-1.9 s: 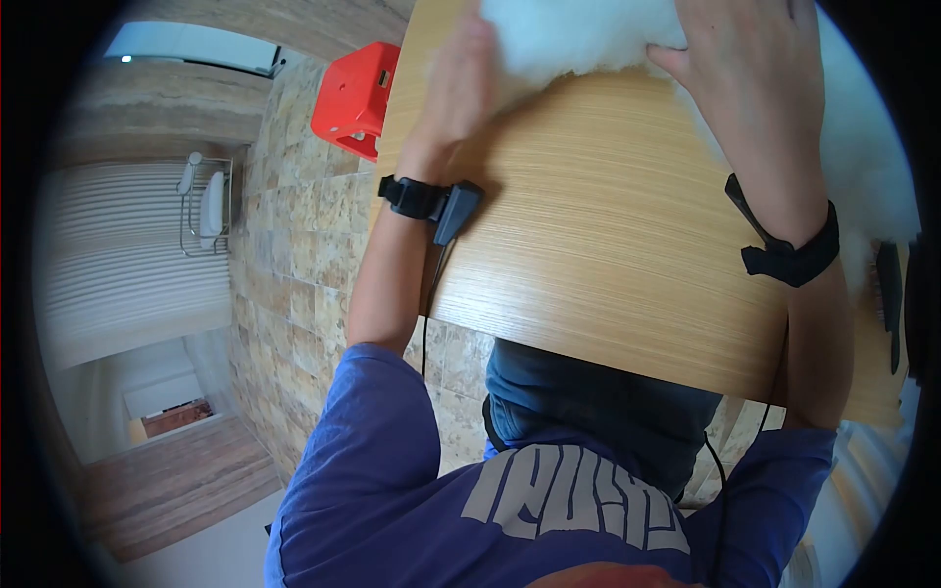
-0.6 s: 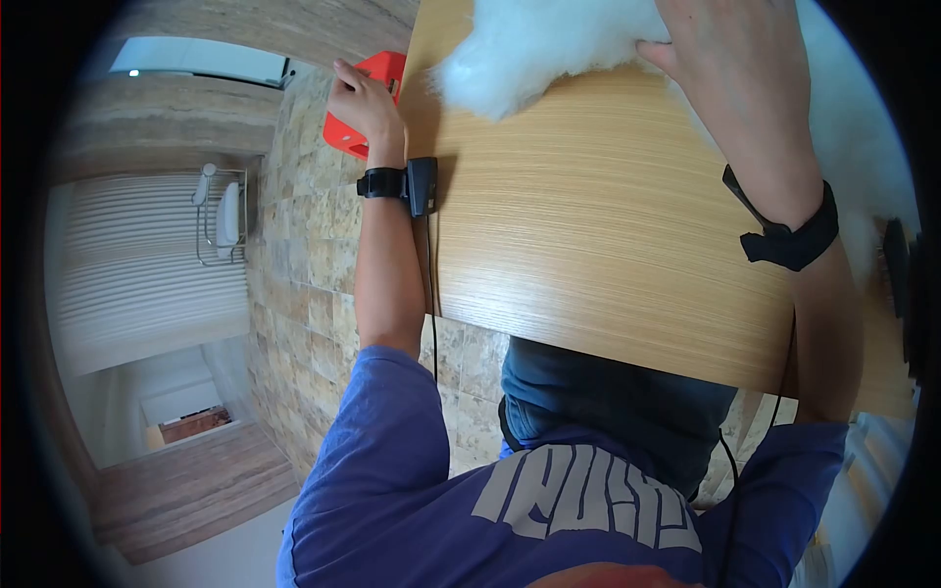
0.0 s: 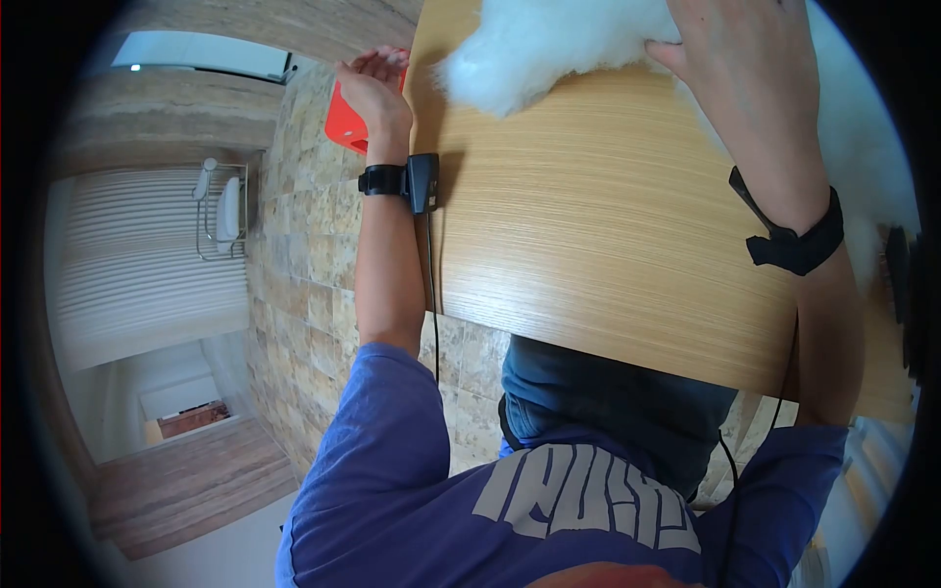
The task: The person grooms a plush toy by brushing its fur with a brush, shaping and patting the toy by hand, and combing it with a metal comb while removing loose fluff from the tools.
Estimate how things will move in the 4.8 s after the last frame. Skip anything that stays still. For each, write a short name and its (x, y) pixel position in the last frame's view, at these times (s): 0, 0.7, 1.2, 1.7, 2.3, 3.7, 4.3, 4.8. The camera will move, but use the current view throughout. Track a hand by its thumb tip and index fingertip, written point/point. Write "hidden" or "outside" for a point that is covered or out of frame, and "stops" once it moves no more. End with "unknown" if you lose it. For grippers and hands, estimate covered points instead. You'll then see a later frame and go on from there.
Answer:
white fluffy plush toy: (615, 26) (613, 25) (609, 24) (621, 30) (629, 24) (661, 14) (665, 23) (657, 30)
left hand: (336, 65)/(373, 54) (387, 46)/(378, 39) (431, 68)/(425, 60) (305, 68)/(337, 68) (416, 41)/(403, 25) (472, 65)/(467, 43) (348, 49)/(366, 58) (511, 35)/(528, 5)

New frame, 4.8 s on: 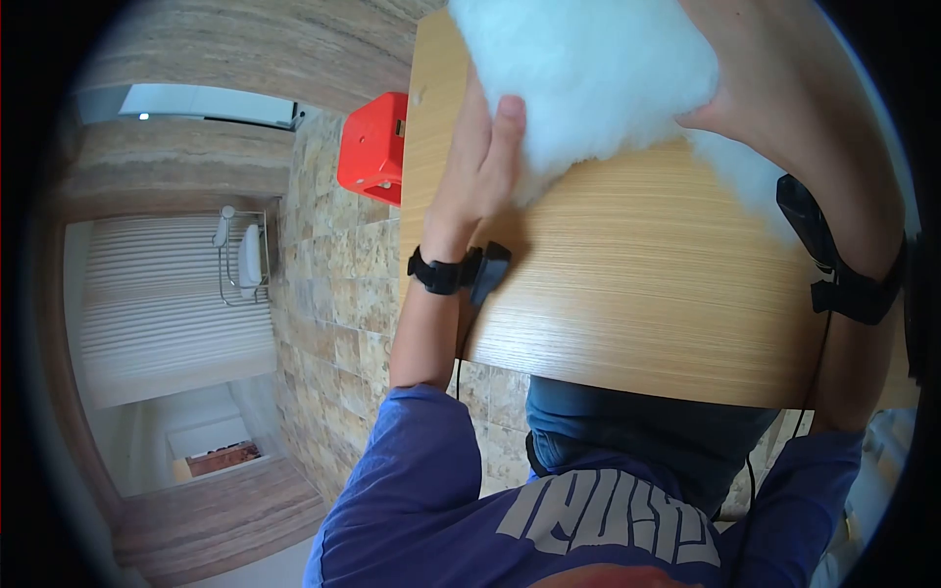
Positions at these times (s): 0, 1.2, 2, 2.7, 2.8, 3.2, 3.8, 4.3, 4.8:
white fluffy plush toy: (632, 66) (622, 59) (623, 69) (615, 70) (617, 71) (615, 68) (603, 67) (617, 81) (622, 100)
left hand: (495, 93)/(509, 53) (555, 111)/(509, 44) (534, 170)/(529, 124) (469, 88)/(497, 76) (484, 90)/(513, 75) (486, 87)/(519, 104) (469, 92)/(474, 122) (388, 104)/(399, 133) (363, 131)/(376, 146)
right hand: (665, 76)/outside (663, 52)/outside (685, 58)/outside (677, 67)/outside (680, 75)/outside (689, 70)/outside (677, 73)/outside stops

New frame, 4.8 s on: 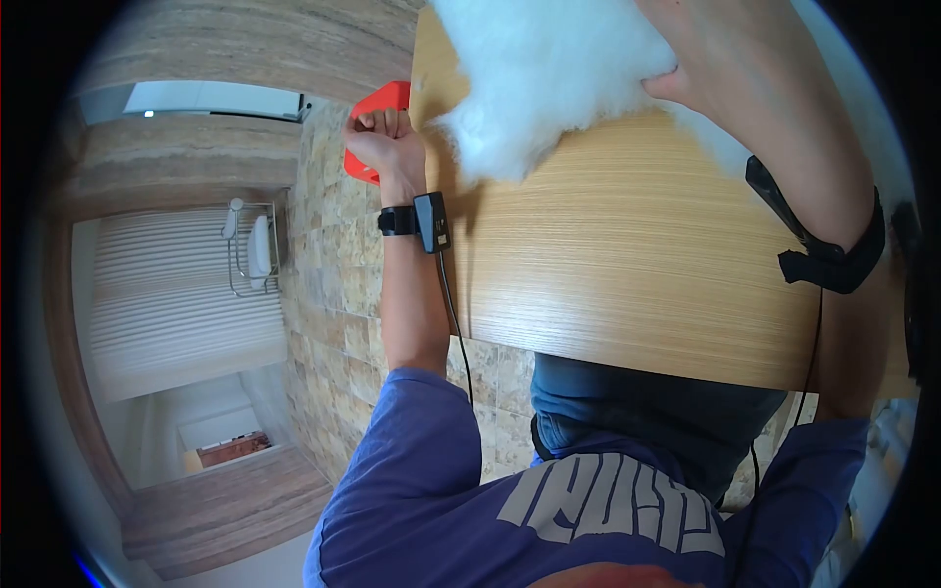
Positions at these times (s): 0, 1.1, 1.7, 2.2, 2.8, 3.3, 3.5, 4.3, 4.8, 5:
white fluffy plush toy: (595, 51) (573, 30) (576, 28) (579, 33) stops
left hand: (353, 112)/(365, 126) (481, 72)/(481, 70) (433, 73)/(431, 77) (377, 76)/(382, 88) (333, 60)/(378, 96) (343, 82)/(367, 75) (342, 84)/(359, 72) (389, 99)/(388, 94) (373, 83)/(369, 71) (370, 78)/(365, 66)

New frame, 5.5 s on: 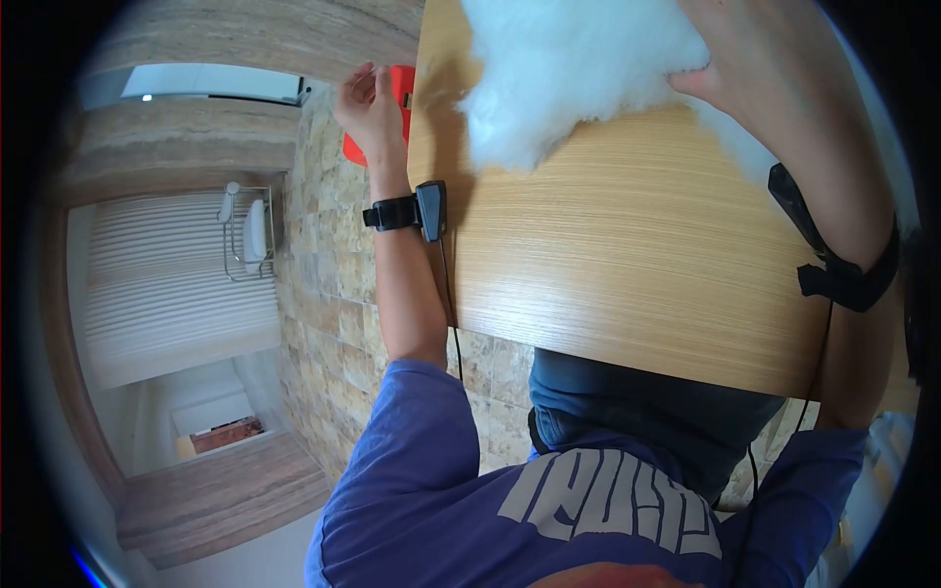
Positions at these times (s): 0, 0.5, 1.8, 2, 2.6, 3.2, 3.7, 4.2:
white fluffy plush toy: (617, 51) (614, 44) (614, 47) (613, 47) (622, 46) outside (635, 21) (634, 22)
left hand: (385, 69)/(372, 66) (484, 80)/(496, 64) (487, 64)/(492, 69) (487, 79)/(484, 80) (574, 99)/(552, 36) (569, 117)/(570, 85) (651, 262)/(620, 184) (560, 117)/outside
right hand: (701, 43)/outside (692, 36)/outside (698, 37)/outside (693, 36)/outside (673, 16)/outside (685, 18)/outside unknown

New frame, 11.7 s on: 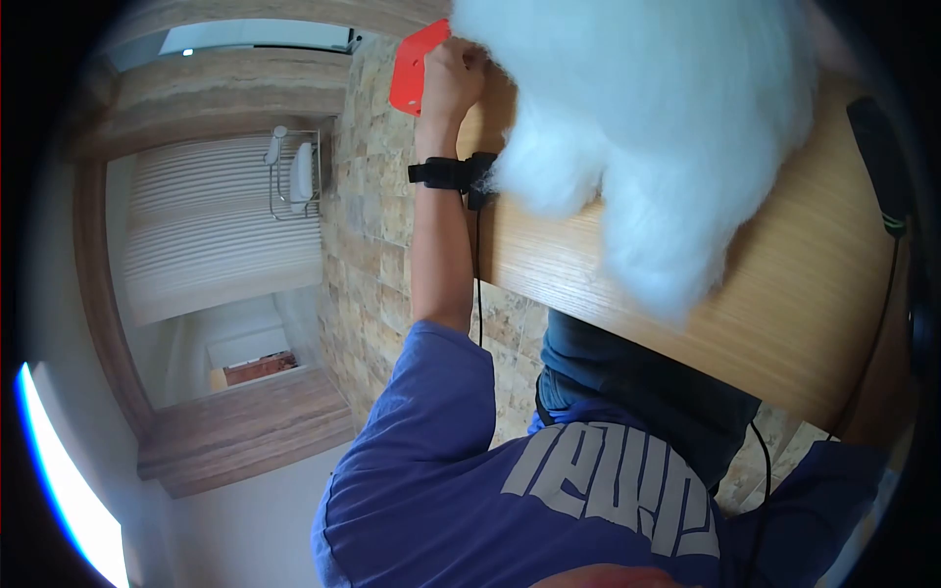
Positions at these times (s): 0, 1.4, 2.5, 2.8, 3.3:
white fluffy plush toy: hidden (679, 44) (653, 21) (660, 24) (662, 24)
small tuft of white fluff: hidden (442, 26) (462, 17) (457, 21) hidden
left hand: (478, 54)/(480, 51) (398, 19)/(444, 20) (458, 21)/(454, 5) (464, 20)/(463, 13) (430, 14)/(453, 25)

